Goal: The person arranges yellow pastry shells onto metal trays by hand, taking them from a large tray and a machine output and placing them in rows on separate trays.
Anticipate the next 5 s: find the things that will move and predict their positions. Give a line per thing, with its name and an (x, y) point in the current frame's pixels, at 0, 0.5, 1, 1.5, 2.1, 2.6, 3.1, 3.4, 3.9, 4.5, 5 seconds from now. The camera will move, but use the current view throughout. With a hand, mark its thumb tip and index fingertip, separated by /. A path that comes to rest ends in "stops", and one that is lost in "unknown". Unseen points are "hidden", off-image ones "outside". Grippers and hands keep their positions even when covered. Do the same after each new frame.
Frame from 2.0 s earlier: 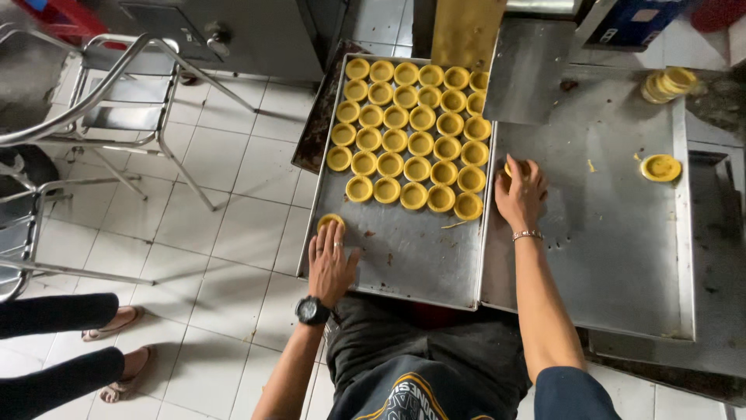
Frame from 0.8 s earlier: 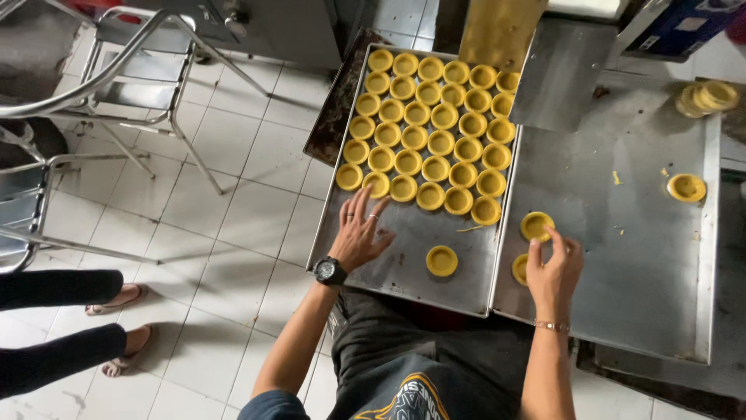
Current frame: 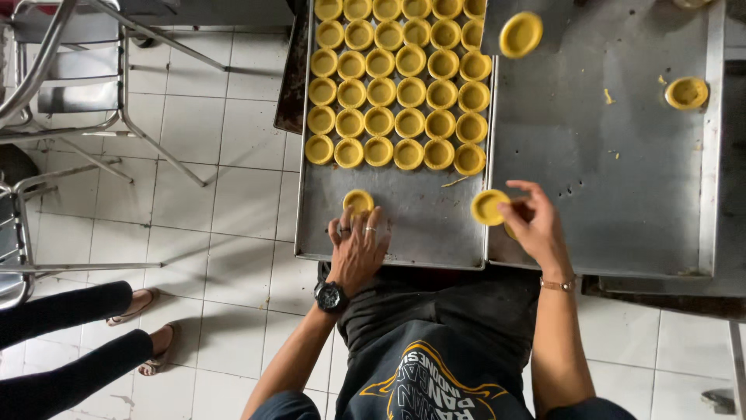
yellow pastry shell: (358, 204) (399, 221) (357, 212) (356, 211) (340, 208) (340, 208) (340, 208) (340, 208) (333, 212) (343, 222) (388, 227)
yellow pastry shell: (490, 208) (424, 233) (368, 216) (377, 220) (373, 215) (354, 202) (376, 191) (374, 177) stops
yellow pastry shell: (515, 226) (530, 228) (406, 236) (406, 236) (402, 230) (385, 202) (405, 185) stops
yellow pastry shell: (521, 35) (521, 35) (534, 149) (521, 217) (425, 209) (423, 208) (438, 181) stops
yellow pastry shell: hidden hidden outside outside (519, 175) (457, 221) (470, 184) stops
yellow pastry shell: hidden hidden hidden hidden (557, 121) (557, 121) (557, 121) (557, 121) (566, 174) (457, 234) (411, 242)
left hand: (389, 235)/(381, 208) (419, 265)/(416, 241) (371, 240)/(366, 215) (378, 243)/(369, 225) (403, 257)/(401, 235) (393, 232)/(389, 205) (412, 218)/(409, 187) (412, 209)/(406, 183) (347, 234)/(331, 209) (363, 247)/(348, 221) (412, 265)/(411, 248)
right hand: (509, 203)/(521, 184) (530, 230)/(545, 227) (506, 176)/(519, 148) (522, 213)/(536, 213) (515, 175)/(530, 170) (421, 246)/(431, 219) (426, 207)/(448, 180) (459, 172)/(469, 156) (538, 180)/(536, 169) (503, 210)/(502, 205) (521, 171)/(533, 167)

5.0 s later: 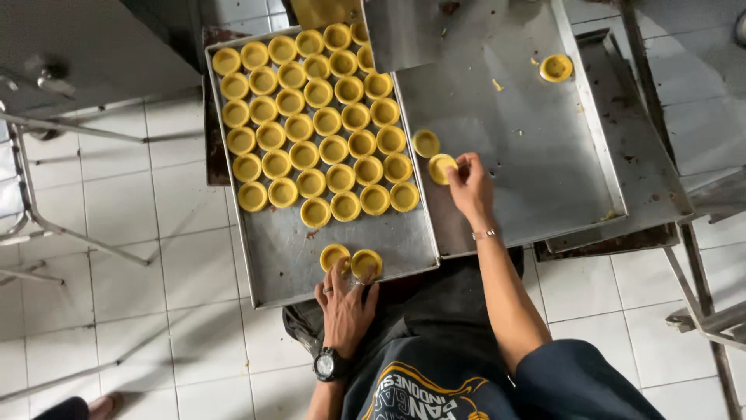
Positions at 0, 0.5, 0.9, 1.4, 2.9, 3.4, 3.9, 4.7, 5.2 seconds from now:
yellow pastry shell: (335, 258) (253, 255) (248, 230) (256, 227) stops
yellow pastry shell: (366, 265) (287, 241) (282, 222) stops
yellow pastry shell: (425, 144) (435, 176) (406, 224) (397, 227) (411, 227) stops
yellow pastry shell: (443, 169) (384, 248) (384, 248) (343, 254) (381, 231) stops
left hand: (373, 287)/(367, 271) (301, 264)/(288, 242) (307, 242)/(291, 219) (366, 285)/(354, 262) (401, 262)/(392, 263) stops
right hand: (447, 173)/(455, 167) (446, 174)/(460, 154) (432, 209)/(441, 193) (410, 251)/(406, 236) (411, 228)/(425, 199) stops

